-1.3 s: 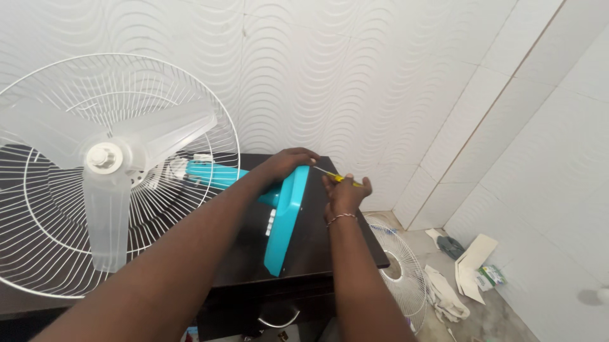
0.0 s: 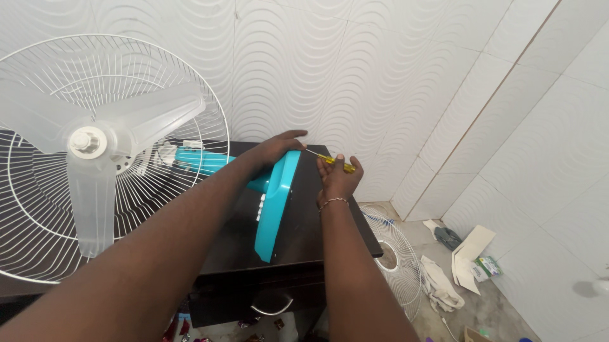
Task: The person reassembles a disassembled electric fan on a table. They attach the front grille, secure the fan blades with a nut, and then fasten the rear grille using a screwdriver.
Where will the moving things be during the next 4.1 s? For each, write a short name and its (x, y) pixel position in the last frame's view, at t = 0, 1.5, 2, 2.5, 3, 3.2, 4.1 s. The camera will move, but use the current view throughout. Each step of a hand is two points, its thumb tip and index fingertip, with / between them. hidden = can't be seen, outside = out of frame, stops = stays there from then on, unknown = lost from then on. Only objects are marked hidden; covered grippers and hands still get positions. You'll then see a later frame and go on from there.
yellow-handled screwdriver: (329, 161) (328, 158) (331, 153) (330, 156) (330, 158) (327, 162) (307, 188)
right hand: (340, 157)/(350, 158) (339, 152)/(349, 151) (342, 152)/(354, 151) (342, 152)/(351, 151) (343, 153)/(347, 153) (339, 157)/(339, 162) (312, 193)/(315, 186)

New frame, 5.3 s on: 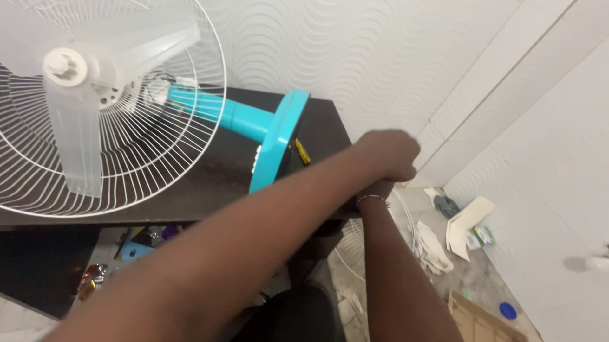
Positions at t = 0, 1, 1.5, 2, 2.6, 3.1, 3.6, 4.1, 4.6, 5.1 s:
white wire front fan grille: (392, 226) (392, 226) (395, 214) (414, 205) (414, 147) (345, 83) (221, 12) outside outside outside
left hand: (405, 171)/(402, 165) (387, 206)/(376, 193) (386, 207)/(374, 196) (388, 201)/(383, 181) (398, 188)/(394, 161) (389, 124)/(342, 61) (261, 11)/outside outside outside outside
right hand: (356, 159)/(372, 151) (352, 215)/(359, 204) (367, 209)/(373, 213) (424, 178)/(412, 184) (438, 107)/(422, 134) (405, 39)/(396, 76) outside/(313, 4) outside outside outside

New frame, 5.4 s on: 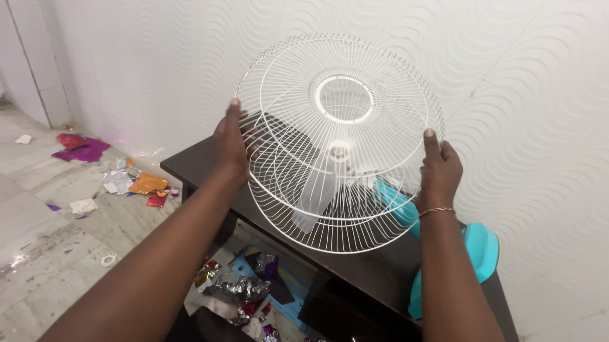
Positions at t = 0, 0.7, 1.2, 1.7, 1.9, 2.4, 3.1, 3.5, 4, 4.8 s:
white wire front fan grille: (341, 122) (337, 147) (354, 142) (361, 132) (362, 136) (358, 137) (360, 135) (360, 137) stops
left hand: (234, 104)/(249, 118) (249, 147)/(240, 147) (274, 115)/(272, 114) (297, 97)/(275, 105) (299, 100)/(280, 109) (299, 96)/(272, 105) (313, 101)/(277, 97) (306, 100)/(272, 97) (297, 95)/(272, 97) (309, 109)/(276, 99)
right hand: (430, 132)/(425, 150) (418, 167)/(433, 170) (439, 161)/(431, 171) (439, 156)/(430, 169) (442, 160)/(430, 167) (437, 165)/(427, 168) (440, 158)/(425, 157) (445, 159)/(432, 157) (468, 188)/(454, 184) (443, 179)/(433, 168)

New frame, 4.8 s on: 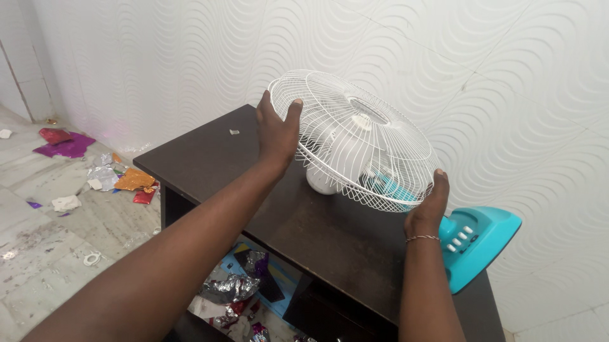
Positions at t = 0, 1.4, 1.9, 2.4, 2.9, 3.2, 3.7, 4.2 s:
left hand: (299, 101)/(265, 91) (314, 113)/(283, 96) (308, 110)/(277, 91) (308, 107)/(278, 87) (310, 102)/(281, 79) (340, 101)/(323, 72) (406, 105)/(403, 78) (400, 97)/(406, 65)
right hand: (440, 172)/(429, 161) (441, 172)/(427, 165) (443, 176)/(432, 174) (447, 176)/(447, 169) (449, 174)/(451, 167) (448, 150)/(462, 139) (418, 117)/(448, 90) (427, 117)/(462, 79)

